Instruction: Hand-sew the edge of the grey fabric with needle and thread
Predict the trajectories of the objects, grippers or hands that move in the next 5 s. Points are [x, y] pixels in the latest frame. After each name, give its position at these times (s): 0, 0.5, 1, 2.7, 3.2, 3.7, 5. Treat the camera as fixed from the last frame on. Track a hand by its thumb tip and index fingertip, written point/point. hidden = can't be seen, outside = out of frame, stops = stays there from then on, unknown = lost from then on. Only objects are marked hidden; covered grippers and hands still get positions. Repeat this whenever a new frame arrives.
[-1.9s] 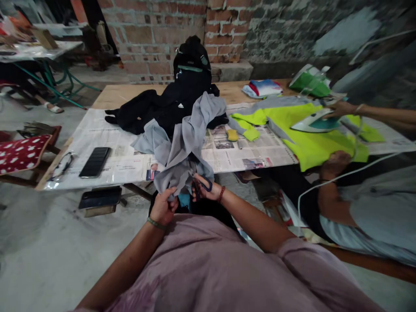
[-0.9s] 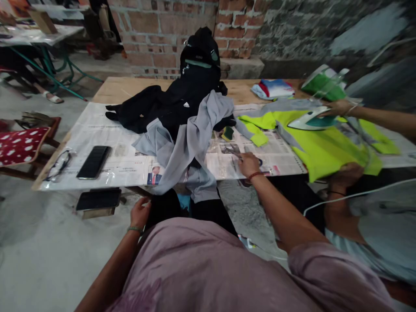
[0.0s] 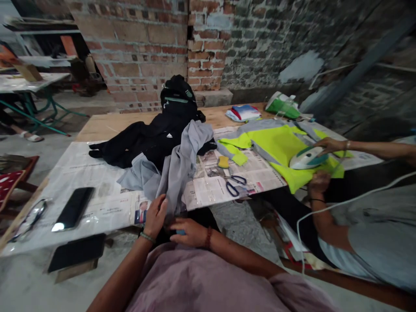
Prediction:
grey fabric garment: [174, 170] [172, 169] [169, 173] [182, 158] stops
yellow thread holder: [224, 161] [224, 161] [224, 161] [225, 158] [236, 150] [232, 156] [236, 145]
left hand: [166, 201]/[166, 195] [177, 202]/[176, 203] [162, 192]/[165, 188] unknown
right hand: [170, 241]/[165, 233] [191, 226]/[186, 226] [174, 177]/[164, 171] [222, 164]/[231, 157] [232, 159]/[244, 145] [230, 170]/[245, 147] [232, 155]/[241, 139]

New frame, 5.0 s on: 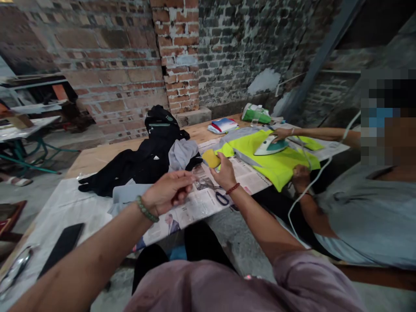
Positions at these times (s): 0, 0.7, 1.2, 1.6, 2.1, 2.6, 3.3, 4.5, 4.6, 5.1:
dark-handled scissors: [218, 193] [218, 193] [218, 193] [218, 193] [218, 193] [218, 193] [219, 192] [220, 184] [219, 184] [215, 187]
yellow thread holder: [211, 159] [208, 172] stops
needle and thread: [197, 176] hidden hidden hidden [192, 219] [195, 222] [196, 228] [172, 243] [166, 243] [158, 245]
left hand: [198, 180]/[197, 182] [183, 244]/[181, 252] [177, 243]/[177, 252] [176, 246]/[177, 252] [178, 247]/[179, 252] [178, 248]/[178, 253] [178, 255]/[179, 258] [149, 264]/[150, 265] [135, 269]/[136, 270] [93, 297]/[95, 298]
right hand: [211, 168]/[216, 153] [207, 178]/[212, 173] [215, 174]/[214, 172] [213, 172]/[212, 173] [212, 172]/[211, 172] [225, 174]/[223, 170] [219, 193]/[223, 187] [227, 187]/[223, 182] [224, 191]/[220, 184] [209, 208]/[208, 206]

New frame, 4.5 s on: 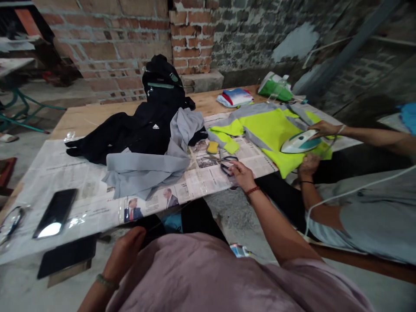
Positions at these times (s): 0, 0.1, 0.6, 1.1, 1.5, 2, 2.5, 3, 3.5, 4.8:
needle and thread: [169, 218] [163, 216] [155, 219] [151, 223] [161, 224] [159, 228] [154, 238] [154, 232] [151, 233] [153, 224]
left hand: [145, 235]/[146, 236] [131, 238]/[131, 238] [90, 258]/[92, 258] [97, 268]/[99, 267] [119, 265]/[121, 266] [123, 264]/[122, 271] [150, 240]/[152, 244] [148, 236]/[149, 239] [146, 237]/[147, 238] [137, 244]/[136, 246]
right hand: [233, 167]/[229, 162] [229, 172]/[226, 163] [212, 188]/[211, 185] [211, 182]/[212, 182] [216, 174]/[219, 175] [228, 166]/[230, 167] [154, 244]/[147, 235] [159, 227]/[161, 231] [156, 229]/[158, 232] [174, 200]/[178, 203]

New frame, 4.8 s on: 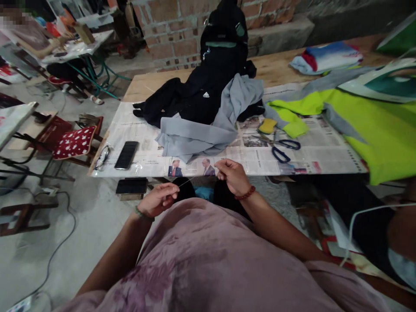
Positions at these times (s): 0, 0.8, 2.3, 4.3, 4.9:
needle and thread: [192, 179] [189, 187] [188, 190] [226, 184] [208, 158]
left hand: [178, 189]/[176, 191] [187, 189]/[186, 192] [181, 191]/[183, 187] [140, 215]/[142, 219] [187, 162]/[189, 159]
right hand: [215, 164]/[217, 168] [196, 186]/[187, 179] [195, 188]/[195, 191] unknown

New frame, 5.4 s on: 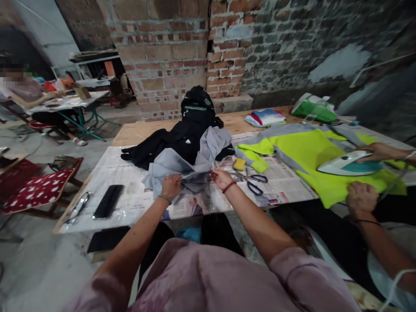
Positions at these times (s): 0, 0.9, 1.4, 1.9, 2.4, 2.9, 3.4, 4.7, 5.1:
grey fabric garment: [190, 170] [194, 185] [198, 184] [202, 180] [198, 184] [193, 187] [190, 186] [196, 182] [199, 182]
left hand: [179, 181]/[183, 179] [157, 221]/[160, 223] [168, 180]/[172, 179] unknown
right hand: [211, 169]/[212, 169] [228, 194]/[231, 194] [228, 194]/[230, 194] [228, 193]/[230, 194] [229, 188]/[232, 189] [225, 191]/[223, 190] [211, 198]/[208, 199] [220, 195]/[217, 195] [220, 195]/[217, 195]

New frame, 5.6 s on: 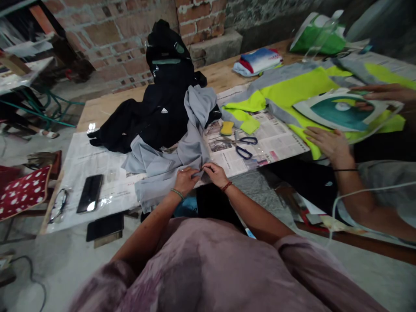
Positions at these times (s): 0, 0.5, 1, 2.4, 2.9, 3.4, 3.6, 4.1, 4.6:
right hand: [205, 168]/[202, 168] [206, 165]/[204, 165] [204, 181]/[201, 182] [201, 178]/[198, 178] [197, 178]/[197, 181] stops

